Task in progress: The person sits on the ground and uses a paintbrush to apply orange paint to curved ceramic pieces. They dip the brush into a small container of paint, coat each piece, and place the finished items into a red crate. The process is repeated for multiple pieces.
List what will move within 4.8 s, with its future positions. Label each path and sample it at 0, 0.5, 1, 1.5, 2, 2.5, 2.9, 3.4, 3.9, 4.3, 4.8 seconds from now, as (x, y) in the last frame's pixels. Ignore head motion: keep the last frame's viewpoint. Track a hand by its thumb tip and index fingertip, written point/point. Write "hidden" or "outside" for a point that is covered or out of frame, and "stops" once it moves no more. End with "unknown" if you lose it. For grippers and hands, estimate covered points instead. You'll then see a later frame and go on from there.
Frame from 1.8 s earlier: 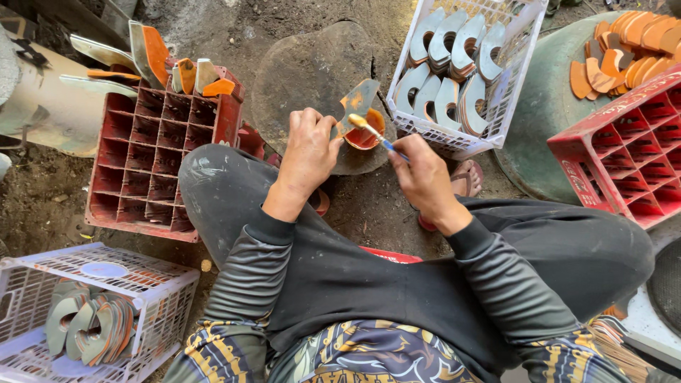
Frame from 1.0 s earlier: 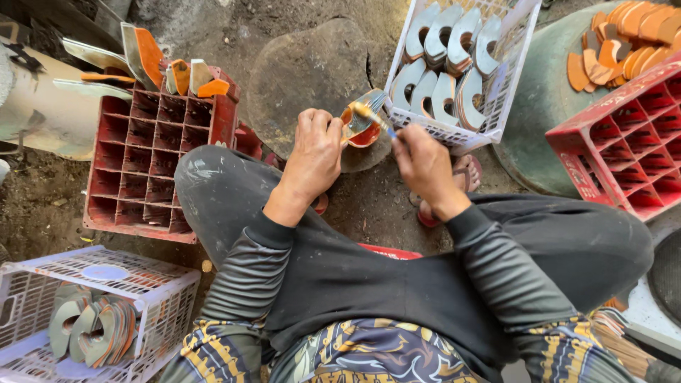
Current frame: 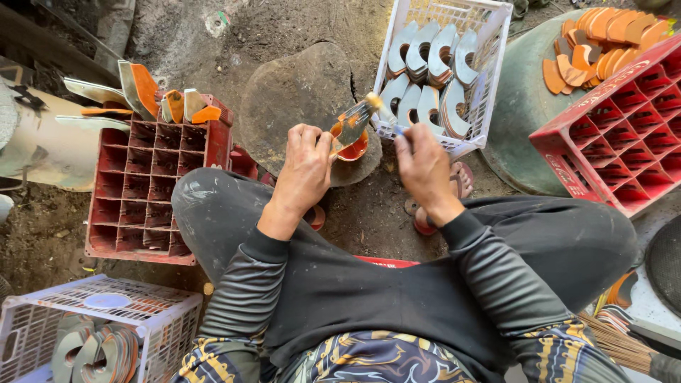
curved flat orange and grey piece: (349, 124) (349, 127) (345, 121) (357, 132) (346, 140) (339, 135) (325, 121) (305, 114) stops
small brush with blue and white handle: (390, 118) (406, 105) (356, 156) (403, 114) (386, 127) (376, 138) (387, 126) (374, 139) (376, 135) (376, 141) (381, 142)
left hand: (330, 158)/(331, 137) (331, 157)/(331, 139) (327, 157)/(327, 140) (338, 164)/(335, 147) (322, 151)/(345, 156) (316, 149)/(341, 153) (301, 142)/(327, 141) (291, 139)/(312, 134) (291, 134)/(314, 131) stops
right hand: (396, 141)/(404, 140) (410, 129)/(420, 129) (376, 170)/(383, 169) (411, 134)/(416, 137) (391, 151)/(397, 148) (390, 156)/(397, 155) (394, 145)/(400, 146) (385, 148)/(397, 151) (394, 147)/(407, 155) stops

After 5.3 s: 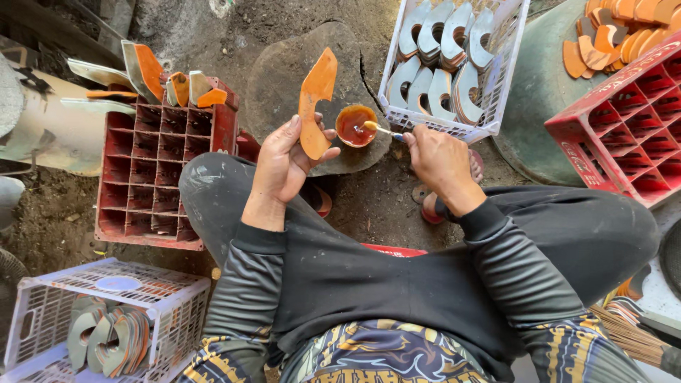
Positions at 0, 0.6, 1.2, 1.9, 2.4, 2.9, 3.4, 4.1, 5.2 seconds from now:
curved flat orange and grey piece: (310, 101) (311, 100) (307, 99) (308, 99) (309, 99) (309, 100) (306, 99) (302, 97) (336, 113)
small brush with blue and white handle: (386, 131) (381, 141) (388, 128) (379, 129) (386, 120) (386, 118) (393, 94) (384, 129) (401, 89)
left hand: (293, 116)/(317, 115) (292, 116)/(315, 114) (289, 116)/(314, 114) (289, 116)/(314, 115) (290, 116)/(315, 117) (291, 116)/(316, 117) (289, 116)/(313, 115) (285, 115)/(308, 112) (312, 129)/(338, 129)
right hand: (404, 136)/(419, 140) (398, 143)/(416, 144) (396, 143)/(411, 142) (398, 138)/(407, 143) (404, 129)/(412, 139) (403, 129)/(405, 139) (410, 117)/(410, 121) (395, 141)/(415, 141) (407, 117)/(412, 115)

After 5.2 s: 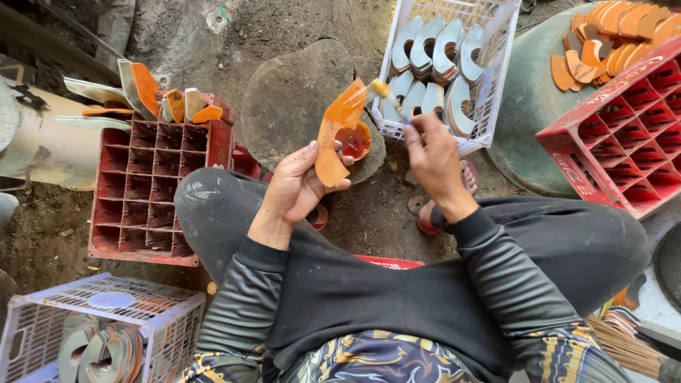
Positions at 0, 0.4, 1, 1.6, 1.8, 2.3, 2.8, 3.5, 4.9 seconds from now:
curved flat orange and grey piece: (333, 127) (339, 125) (338, 127) (338, 127) (343, 129) (343, 131) (341, 129) (338, 127) (338, 170)
small brush with blue and white handle: (396, 104) (400, 102) (407, 99) (385, 122) (355, 146) (372, 129) (385, 124) (400, 114) (392, 127)
left hand: (311, 143)/(336, 143) (314, 143)/(340, 144) (313, 143)/(339, 144) (311, 141)/(339, 143) (316, 144)/(341, 145) (317, 146)/(343, 148) (315, 144)/(342, 146) (313, 143)/(339, 144) (319, 174)/(334, 128)
right hand: (402, 130)/(407, 128) (403, 130)/(409, 128) (412, 127)/(418, 126) (399, 144)/(406, 141) (374, 165)/(379, 159) (393, 146)/(397, 145) (404, 140)/(408, 140) (411, 139)/(416, 138) (391, 164)/(384, 166)

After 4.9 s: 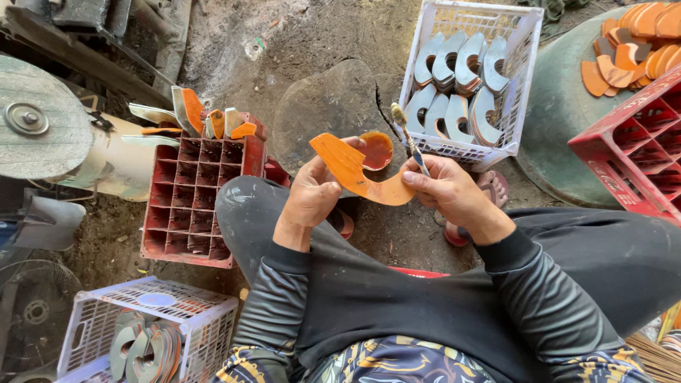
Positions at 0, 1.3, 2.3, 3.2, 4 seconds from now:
curved flat orange and grey piece: (356, 181) (343, 165) (316, 153) (309, 148) (309, 149)
small brush with blue and white handle: (410, 138) (369, 177) (398, 150) (399, 137) (399, 132)
left hand: (336, 185)/(352, 141) (338, 182)/(324, 145) (304, 167)/(292, 136) (300, 157)/(288, 127) (300, 159)/(286, 128)
right hand: (409, 174)/(403, 177) (395, 187)/(398, 187) (409, 161)/(417, 156) (424, 147)/(428, 150) (419, 153)/(413, 165)

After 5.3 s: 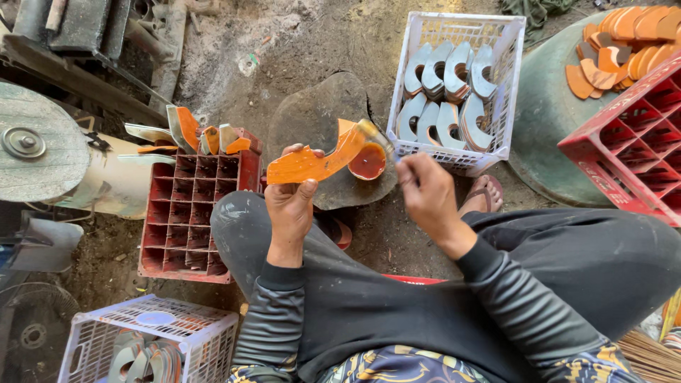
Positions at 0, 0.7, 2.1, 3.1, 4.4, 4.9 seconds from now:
curved flat orange and grey piece: (320, 167) (329, 172) (328, 164) (363, 173) (334, 164) (330, 158)
small brush with blue and white handle: (384, 144) (388, 131) (402, 125) (389, 148) (385, 147) (373, 156)
left hand: (314, 180)/(298, 151) (322, 187)/(310, 154) (324, 173)/(316, 144) (338, 174)/(345, 159) (348, 185)/(320, 154) (344, 178)/(314, 152)
right hand: (393, 172)/(398, 173) (397, 162)/(403, 163) (405, 157)/(416, 142) (381, 188)/(379, 184) (402, 183)/(400, 162) (395, 182)/(396, 171)

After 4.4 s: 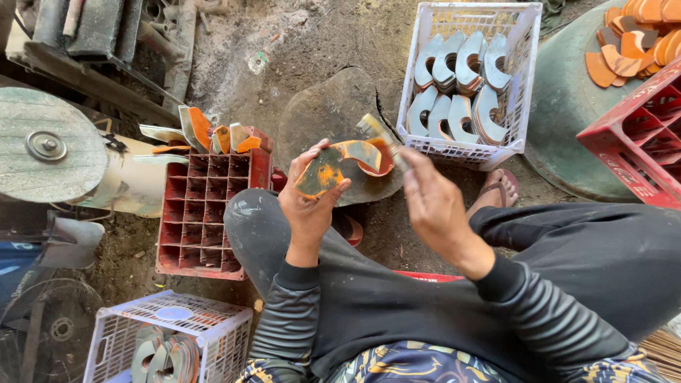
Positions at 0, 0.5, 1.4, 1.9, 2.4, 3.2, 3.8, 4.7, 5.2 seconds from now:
curved flat orange and grey piece: (335, 160) (332, 154) (307, 143) (308, 141) (309, 140) (305, 140) (310, 141) (337, 153) (336, 153)
small brush with blue and white handle: (387, 141) (375, 152) (397, 152) (390, 149) (389, 145) (388, 141) (390, 160) (372, 154) (378, 155)
left hand: (350, 181)/(321, 150) (346, 174)/(315, 148) (325, 163)/(292, 140) (324, 163)/(291, 139) (323, 161)/(290, 135) (322, 161)/(289, 136) (325, 162)/(293, 138) (353, 175)/(322, 150) (351, 175)/(321, 154)
right hand: (405, 178)/(402, 157) (398, 177)/(399, 166) (404, 165)/(422, 160) (406, 166)/(423, 167) (406, 165)/(416, 165) (409, 164)/(416, 166) (409, 160)/(411, 173) (390, 177)/(383, 185) (386, 183)/(388, 185)

